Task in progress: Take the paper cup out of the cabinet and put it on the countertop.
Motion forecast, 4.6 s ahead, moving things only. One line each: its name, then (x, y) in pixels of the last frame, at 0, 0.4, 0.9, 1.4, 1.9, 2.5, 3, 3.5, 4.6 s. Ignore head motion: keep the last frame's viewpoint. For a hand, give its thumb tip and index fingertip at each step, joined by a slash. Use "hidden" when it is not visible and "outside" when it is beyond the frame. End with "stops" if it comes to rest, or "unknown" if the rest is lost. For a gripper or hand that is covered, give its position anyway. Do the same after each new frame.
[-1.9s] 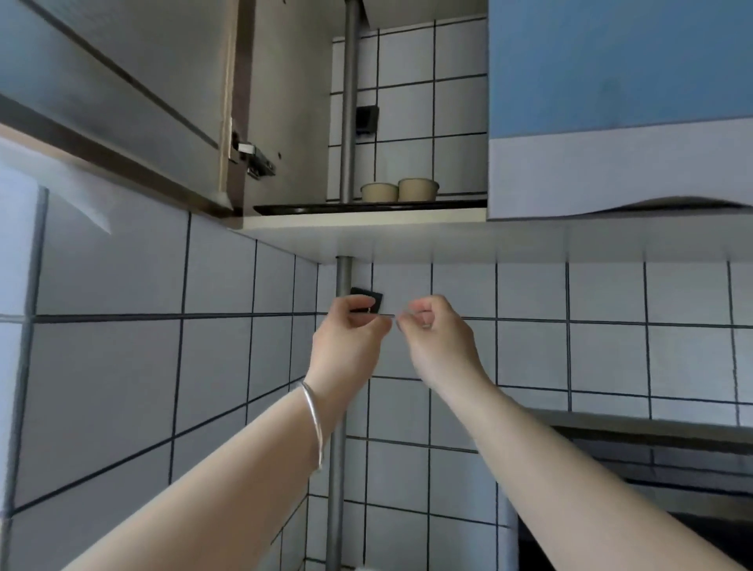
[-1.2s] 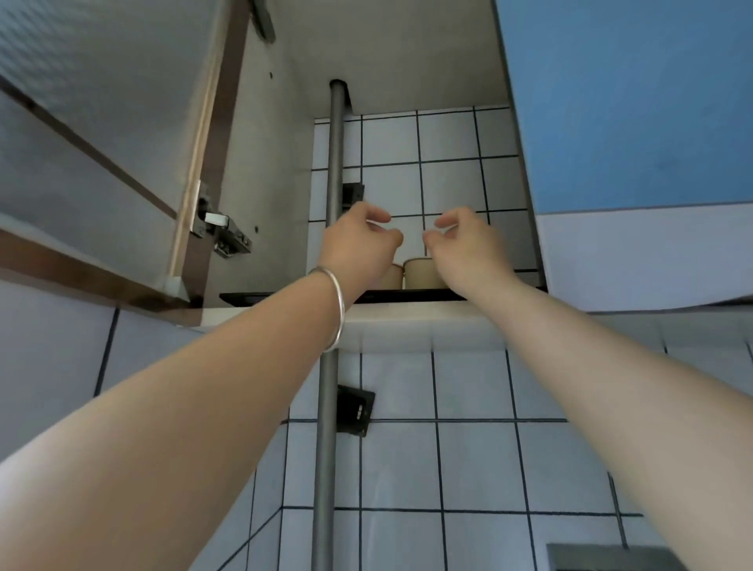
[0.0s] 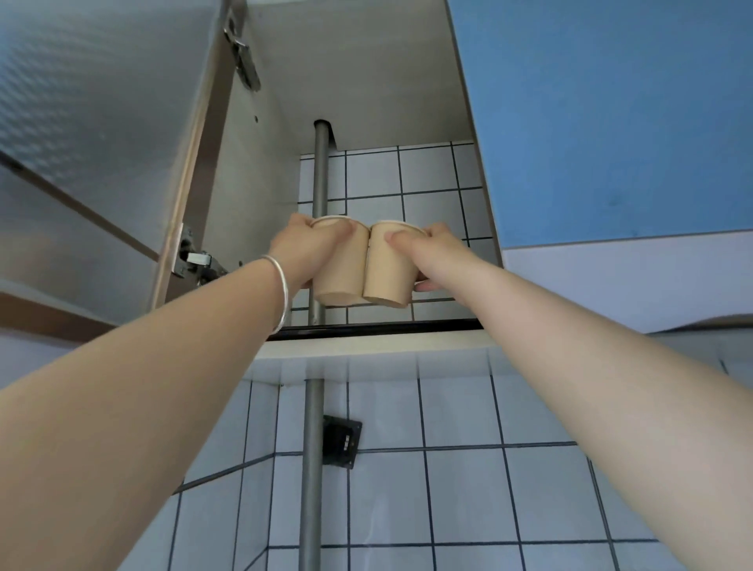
brown paper cup: (340, 261) (329, 276) (94, 538) hidden hidden hidden hidden hidden hidden
brown paper cup: (392, 264) (402, 280) (333, 540) hidden hidden hidden hidden hidden hidden
left hand: (351, 217)/(325, 224) (376, 230)/(310, 241) (193, 417)/(90, 399) unknown
right hand: (388, 232)/(412, 233) (378, 231)/(420, 246) (289, 452)/(362, 430) unknown

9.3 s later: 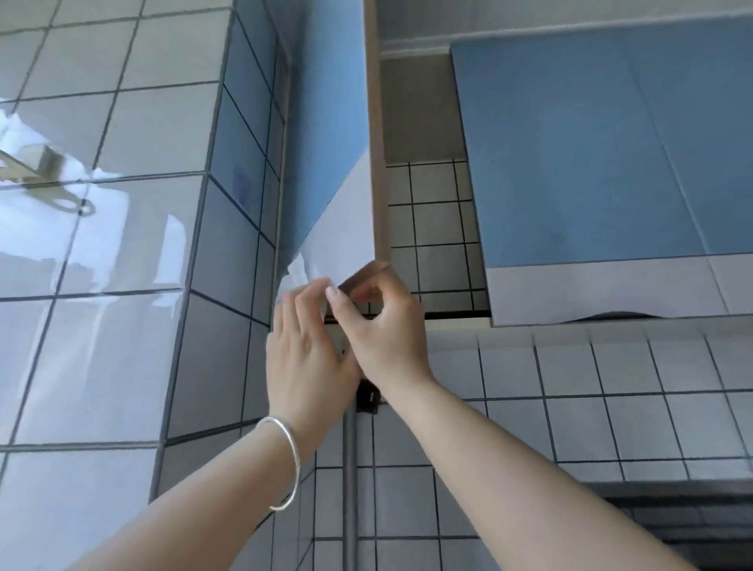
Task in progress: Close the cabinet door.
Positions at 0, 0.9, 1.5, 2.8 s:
blue cabinet door with white trim: (333, 147) (396, 204) (384, 233) (383, 238)
left hand: (346, 331)/(325, 287) (433, 364)/(426, 315) (429, 369)/(435, 323) (439, 364)/(435, 323)
right hand: (329, 287)/(344, 294) (467, 359)/(464, 312) (467, 369)/(466, 324) (463, 362)/(461, 329)

